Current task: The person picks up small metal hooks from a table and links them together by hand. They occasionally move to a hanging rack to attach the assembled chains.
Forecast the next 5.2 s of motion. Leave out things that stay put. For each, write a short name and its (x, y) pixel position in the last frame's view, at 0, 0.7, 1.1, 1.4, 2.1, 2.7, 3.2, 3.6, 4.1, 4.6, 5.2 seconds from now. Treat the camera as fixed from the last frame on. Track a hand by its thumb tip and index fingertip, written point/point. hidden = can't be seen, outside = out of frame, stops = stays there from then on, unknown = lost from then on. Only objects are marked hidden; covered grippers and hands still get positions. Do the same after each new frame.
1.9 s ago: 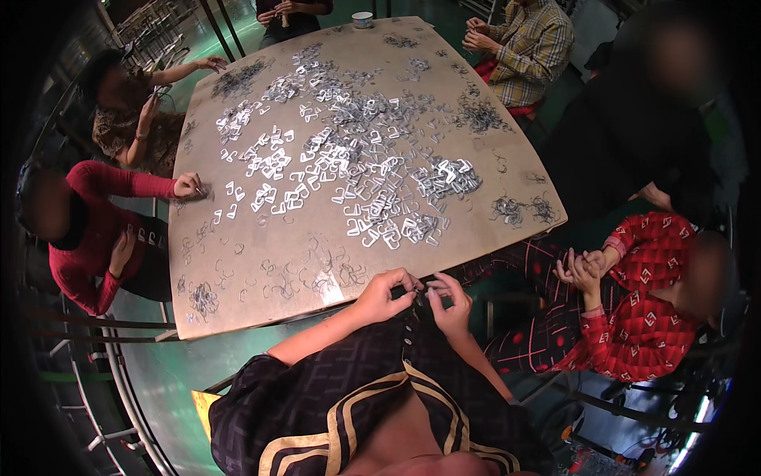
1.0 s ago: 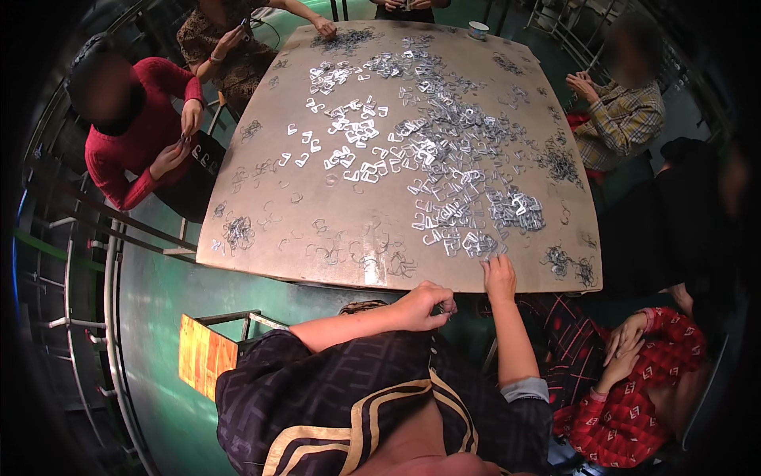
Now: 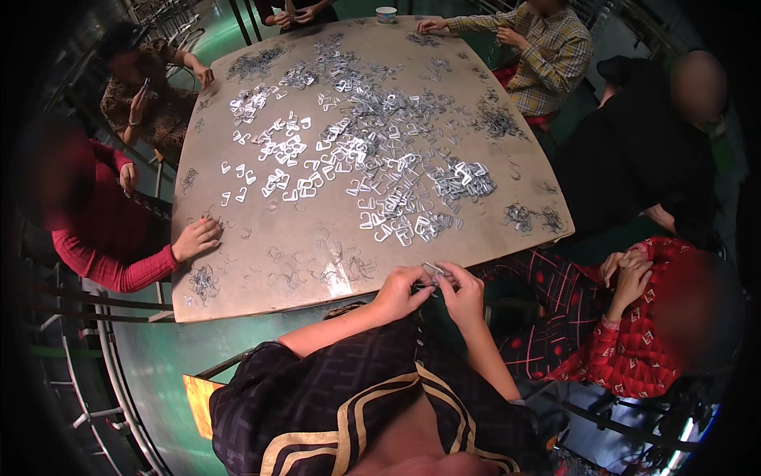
chain of linked metal hooks: (424, 283) (444, 285) (438, 286) (444, 288) (432, 297) (425, 282) (438, 280) (456, 283) (456, 292) (444, 287) (448, 290)
small silver metal hook: hidden hidden hidden hidden hidden (449, 240) (449, 267) hidden hidden hidden hidden
left hand: (429, 291)/(428, 286) (327, 230)/(324, 232) (413, 283)/(413, 278) (435, 292)/(437, 285) (442, 302)/(442, 298) (435, 285)/(435, 279) (443, 287)/(445, 281) (407, 222)/(400, 198) (321, 244)/(319, 247) (296, 216)/(293, 220) (405, 254)/(402, 249)
right hand: (441, 276)/(440, 265) (451, 291)/(453, 273) (445, 291)/(454, 270) (445, 292)/(455, 270) (452, 230)/(457, 213) (451, 246)/(454, 238) (459, 270)/(461, 263) (470, 286)/(471, 280) (463, 299)/(466, 290) (449, 292)/(450, 284) (455, 293)/(466, 277)

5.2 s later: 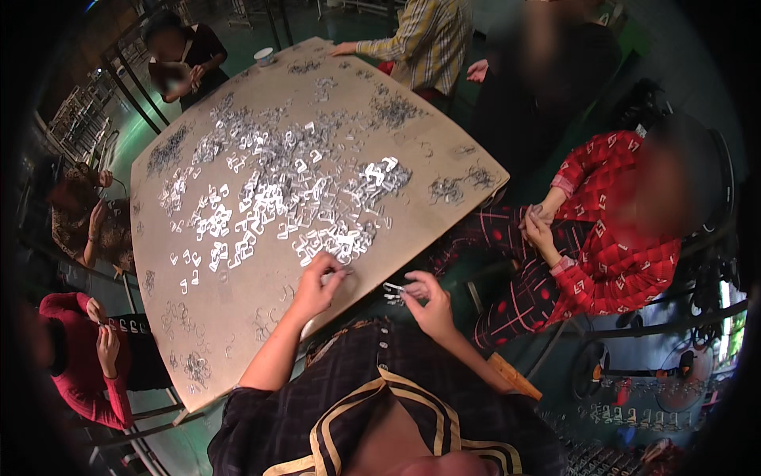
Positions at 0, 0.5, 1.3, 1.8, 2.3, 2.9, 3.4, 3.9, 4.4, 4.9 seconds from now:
chain of linked metal hooks: (396, 293) (397, 292) (388, 301) (413, 276) (407, 296) (412, 298) (395, 290) (388, 296) (385, 301) (375, 309)
small silver metal hook: hidden hidden (386, 226) (413, 259) hidden hidden hidden hidden hidden hidden
left hand: (342, 275)/(338, 272) (393, 290)/(390, 287) (395, 302)/(394, 297) (417, 289)/(414, 285) (411, 308)/(406, 303) (284, 299)/(282, 298) (300, 292)/(296, 292) (379, 300)/(371, 296) (382, 302)/(374, 300) (383, 312)/(376, 312)
right hand: (405, 292)/(409, 273) (405, 292)/(408, 272) (388, 231)/(392, 220) (422, 259)/(418, 251) (419, 294)/(414, 286) (422, 293)/(418, 286) (403, 293)/(399, 280) (393, 297)/(389, 275) (396, 265)/(394, 253) (371, 236)/(364, 223)

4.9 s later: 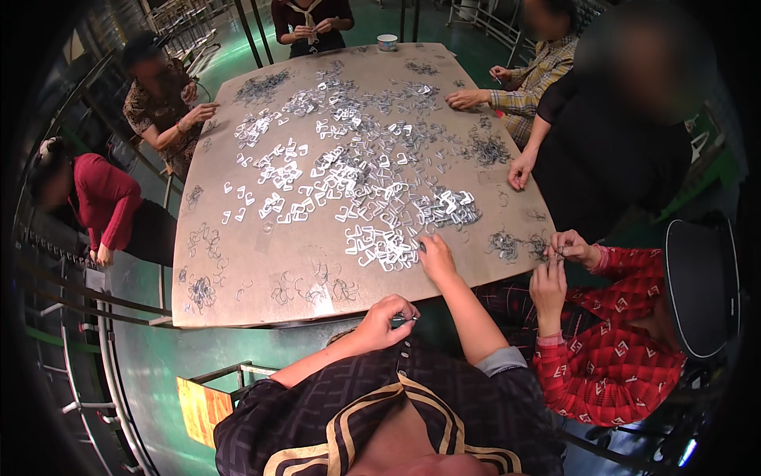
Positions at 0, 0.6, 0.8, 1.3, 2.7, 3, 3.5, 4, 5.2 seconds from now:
chain of linked metal hooks: (405, 318) (412, 316) (424, 304) (436, 313) (426, 308) (428, 308) (415, 322) (421, 319) (440, 301)
small silver metal hook: hidden (434, 272) (427, 296) hidden hidden hidden hidden hidden hidden
left hand: (410, 323)/(405, 320) (422, 321)/(419, 315) (426, 314)/(422, 309) (399, 270)/(380, 246) (421, 312)/(421, 309) (420, 313)/(421, 309) (423, 323)/(423, 319) (426, 323)/(426, 319) (432, 313)/(434, 306)
right hand: (420, 252)/(420, 238) (441, 280)/(444, 272) (437, 303)/(439, 294) (452, 314)/(453, 306) (430, 312)/(435, 292) (434, 298)/(438, 282) (418, 253)/(427, 247) (429, 261)/(440, 260) (448, 304)/(448, 285)

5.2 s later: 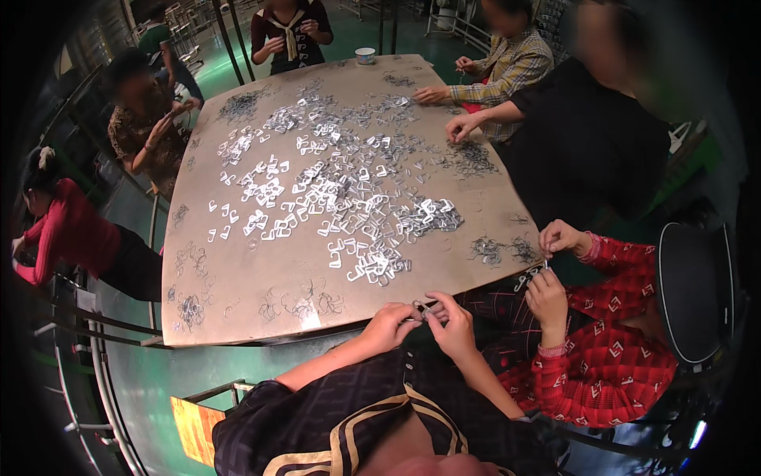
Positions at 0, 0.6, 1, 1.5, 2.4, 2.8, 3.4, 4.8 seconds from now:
chain of linked metal hooks: (422, 312) (413, 330) (394, 337) (380, 333) (383, 333) (372, 337) (368, 339) (384, 323)
left hand: (415, 323)/(417, 316) (341, 287)/(342, 277) (307, 285)/(306, 288) (319, 293)/(319, 289) (381, 334)/(380, 328) (377, 338)/(374, 333) (378, 341)/(373, 336) (305, 310)/(283, 290)
right hand: (430, 314)/(428, 295) (424, 334)/(421, 326) (405, 341)/(402, 330) (391, 342)/(394, 322) (387, 339)/(399, 315) (418, 307)/(424, 290) (424, 281)/(430, 278) (403, 322)/(405, 316)

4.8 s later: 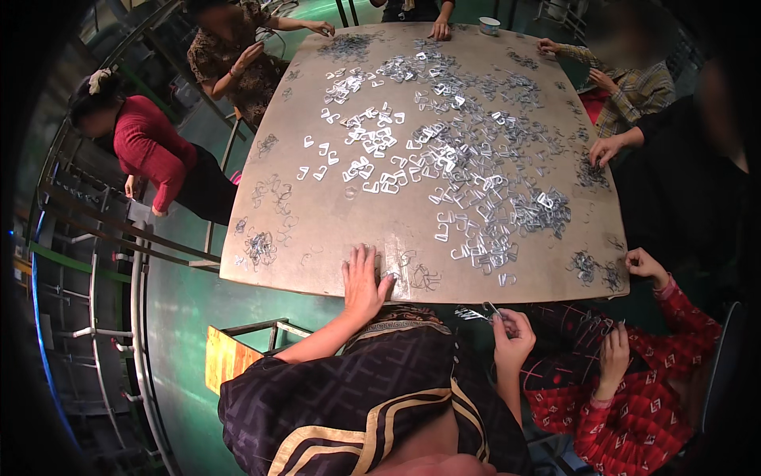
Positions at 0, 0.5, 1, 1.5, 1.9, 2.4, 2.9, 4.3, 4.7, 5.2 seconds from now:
chain of linked metal hooks: (478, 313) (475, 314) (473, 314) (478, 312) (486, 316) (488, 312) (493, 312) (500, 315) (488, 315) (481, 317)
left hand: (394, 277)/(377, 250) (323, 199)/(305, 185) (363, 229)/(358, 208) (414, 228)/(413, 226) (423, 221)/(426, 219) (420, 228)/(418, 227) (480, 312)/(481, 304) (495, 319)/(493, 311) (491, 321)/(488, 315) (491, 329)/(487, 324)
right hand: (497, 317)/(500, 312) (494, 319)/(497, 313) (487, 319)/(491, 313) (491, 321)/(496, 315) (495, 322)/(498, 317) (494, 318)/(498, 311) (493, 318)/(510, 302) (497, 318)/(520, 297) (506, 303)/(516, 289) (502, 284)/(503, 280)

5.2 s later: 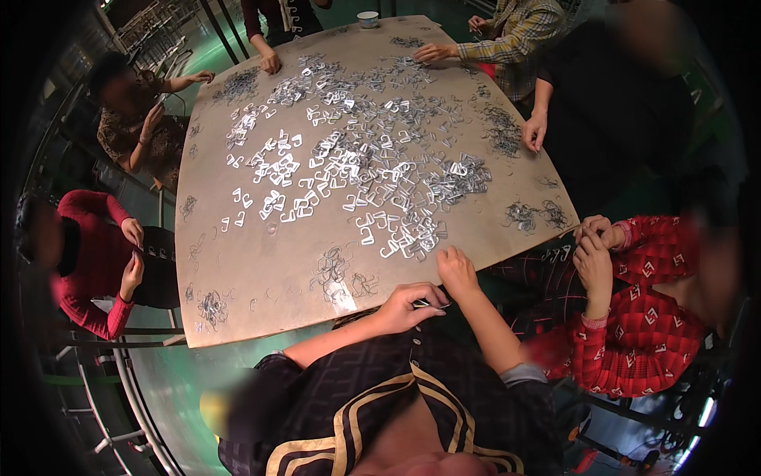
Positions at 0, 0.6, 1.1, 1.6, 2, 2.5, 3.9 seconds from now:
chain of linked metal hooks: (426, 305) (443, 295) (454, 304) (456, 294) (457, 290) (455, 287) (434, 312)
left hand: (441, 312)/(434, 310) (456, 303)/(450, 299) (420, 291)/(418, 285) (359, 239)/(359, 243) (390, 249)/(387, 250) (453, 287)/(448, 285) (445, 316)/(441, 311)
right hand: (445, 263)/(444, 260) (466, 284)/(467, 273) (470, 298)/(469, 289) (468, 292)/(470, 282) (470, 284)/(472, 273) (458, 290)/(463, 273) (441, 253)/(443, 247)

